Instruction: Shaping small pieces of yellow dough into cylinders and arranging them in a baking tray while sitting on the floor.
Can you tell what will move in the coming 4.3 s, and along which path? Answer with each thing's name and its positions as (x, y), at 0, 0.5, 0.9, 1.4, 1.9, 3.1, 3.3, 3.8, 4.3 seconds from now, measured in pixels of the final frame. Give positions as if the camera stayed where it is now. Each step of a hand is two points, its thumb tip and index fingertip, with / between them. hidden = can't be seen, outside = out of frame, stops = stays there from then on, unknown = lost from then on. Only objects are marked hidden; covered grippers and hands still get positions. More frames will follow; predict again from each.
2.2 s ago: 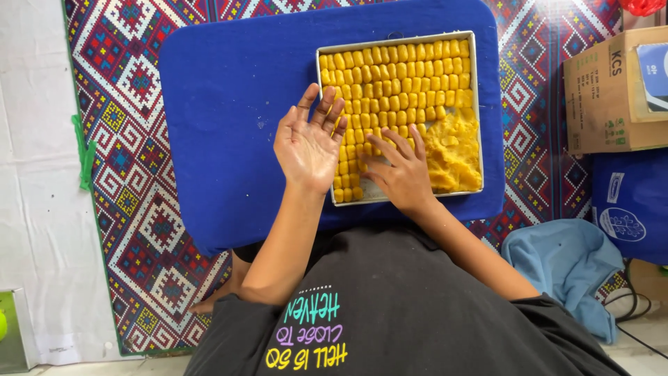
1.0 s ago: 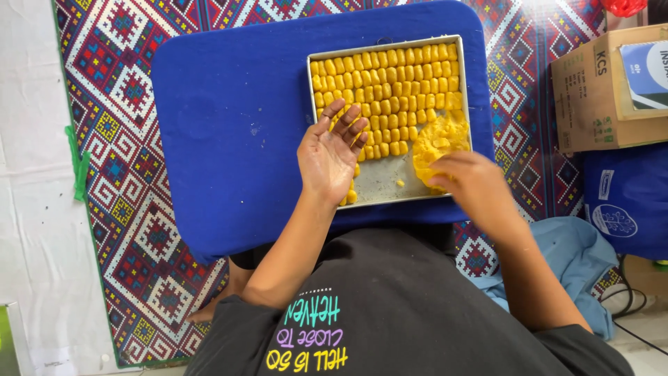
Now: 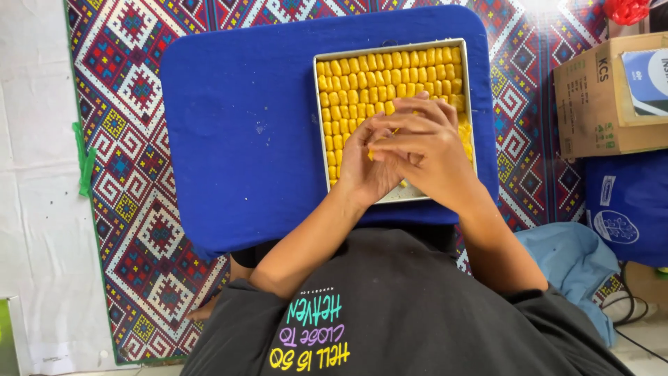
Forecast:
small yellow dough piece: (372, 155) hidden hidden hidden (368, 149) (372, 167) (366, 167) stops
left hand: (376, 113)/(408, 103) (368, 141)/(406, 102) (381, 109)/(421, 95) (382, 113)/(447, 109) (363, 97)/(414, 82) (293, 104)/(318, 75) (295, 108)/(319, 78) (297, 109)/(317, 84) (310, 113)/(327, 90)
right hand: (373, 153)/(372, 150) (333, 215)/(316, 156) (346, 192)/(343, 119) (350, 181)/(348, 114) (377, 190)/(368, 141) (370, 174)/(373, 157) (366, 175)/(367, 162) (433, 182)/(435, 160) (456, 164)/(452, 153)

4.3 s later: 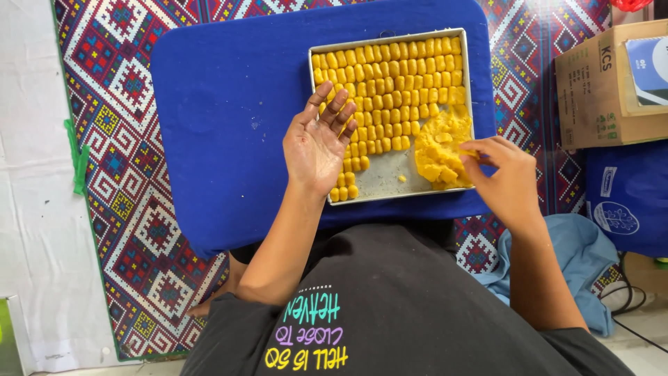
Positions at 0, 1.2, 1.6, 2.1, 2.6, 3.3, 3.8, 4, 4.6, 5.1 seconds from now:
small yellow dough piece: (470, 154) hidden hidden hidden (385, 155) (367, 167) (382, 159) (395, 144) (374, 160) (373, 161)
left hand: (309, 109)/(327, 85) (375, 110)/(412, 96) (392, 121)/(431, 115) (389, 104)/(444, 108) (376, 94)/(422, 85) (376, 98)/(426, 84) (367, 101)/(420, 87) (332, 96)/(369, 71) (301, 104)/(326, 72) (311, 105)/(335, 76)
right hand: (459, 161)/(455, 150) (360, 172)/(353, 117) (361, 161)/(355, 89) (330, 229)/(324, 148) (402, 184)/(391, 127) (364, 215)/(354, 175) (375, 171)/(378, 142) (391, 157)/(388, 135) (375, 165)/(372, 152) (436, 174)/(432, 166)

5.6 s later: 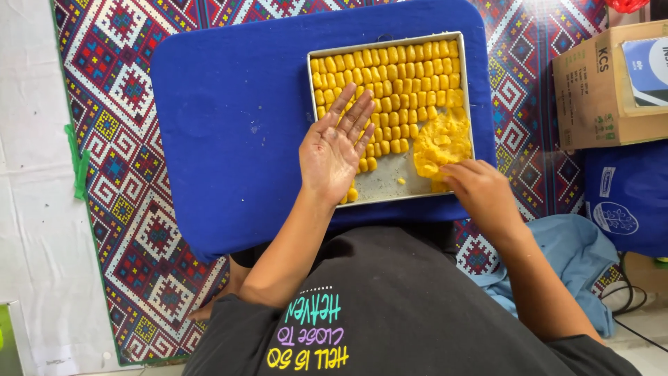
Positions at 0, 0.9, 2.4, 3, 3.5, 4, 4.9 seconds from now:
left hand: (330, 115)/(352, 85) (370, 99)/(411, 86) (366, 95)/(416, 80) (365, 100)/(415, 85) (354, 97)/(404, 79) (308, 102)/(335, 68) (314, 103)/(342, 71)
right hand: (449, 176)/(444, 169) (348, 209)/(330, 140) (372, 203)/(354, 150) (362, 204)/(355, 159) (375, 164)/(374, 137) (380, 164)/(375, 147) (443, 160)/(440, 143)

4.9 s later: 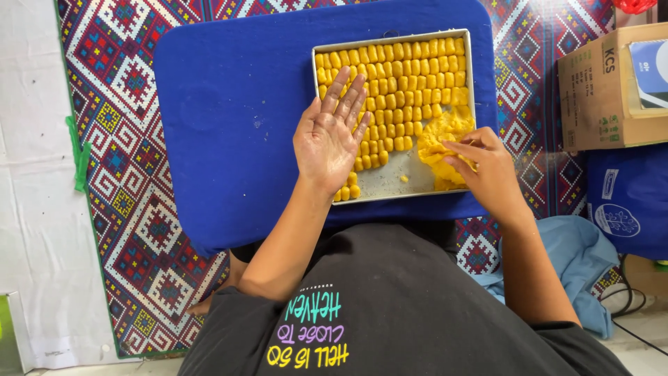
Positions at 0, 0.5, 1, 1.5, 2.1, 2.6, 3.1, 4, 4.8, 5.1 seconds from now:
left hand: (319, 101)/(348, 69) (324, 103)/(351, 72) (320, 101)/(346, 73) (324, 103)/(349, 73) (323, 105)/(347, 74) (322, 105)/(347, 75) (328, 106)/(352, 76) (383, 115)/(400, 103) (371, 117)/(414, 93) (388, 110)/(440, 101)
right hand: (448, 161)/(445, 144) (434, 169)/(448, 154) (453, 166)/(458, 161) (436, 162)/(444, 145) (445, 165)/(447, 148) (445, 159)/(447, 146) (430, 165)/(430, 150) (377, 148)/(377, 88) (345, 212)/(329, 140) (335, 228)/(318, 156)

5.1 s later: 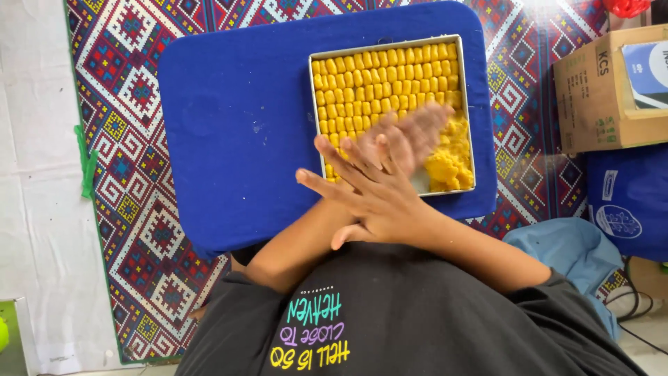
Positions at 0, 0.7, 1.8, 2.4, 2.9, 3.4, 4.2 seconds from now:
small yellow dough piece: hidden (369, 159) (373, 154) (364, 181) (359, 184) stops
left hand: (381, 118)/(431, 108) (360, 104)/(411, 86) (367, 109)/(414, 97) (285, 108)/(310, 80) (297, 114)/(315, 89) (306, 116)/(322, 95) (376, 123)/(410, 104)
right hand: (332, 234)/(313, 163) (372, 207)/(365, 156) (384, 169)/(378, 132) (362, 190)/(368, 168) (358, 186)/(363, 177) (437, 172)/(438, 160) (387, 190)/(375, 161)

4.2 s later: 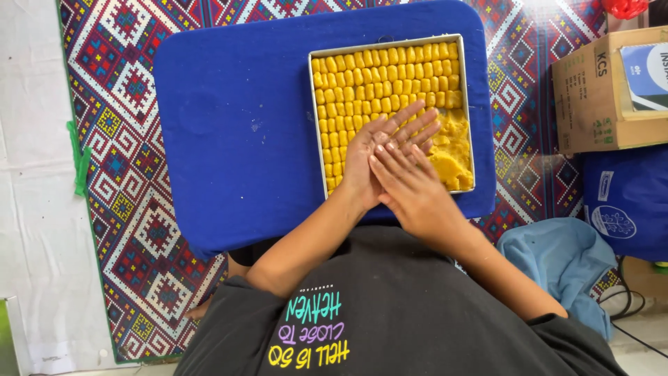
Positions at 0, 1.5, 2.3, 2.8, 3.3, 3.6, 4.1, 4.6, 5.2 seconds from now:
small yellow dough piece: hidden hidden hidden hidden (380, 154) (377, 169) (368, 179) stops
left hand: (378, 120)/(413, 101) (369, 105)/(407, 92) (361, 101)/(409, 84) (362, 103)/(409, 85) (365, 104)/(412, 108) (305, 101)/(338, 75) (305, 107)/(330, 76) (313, 109)/(334, 80) (324, 115)/(344, 89)
right hand: (389, 187)/(377, 158) (337, 190)/(338, 113) (371, 203)/(359, 155) (365, 208)/(350, 161) (372, 169)/(366, 136) (370, 181)/(377, 155) (361, 186)/(371, 171) (445, 188)/(456, 156) (450, 172)/(449, 151)

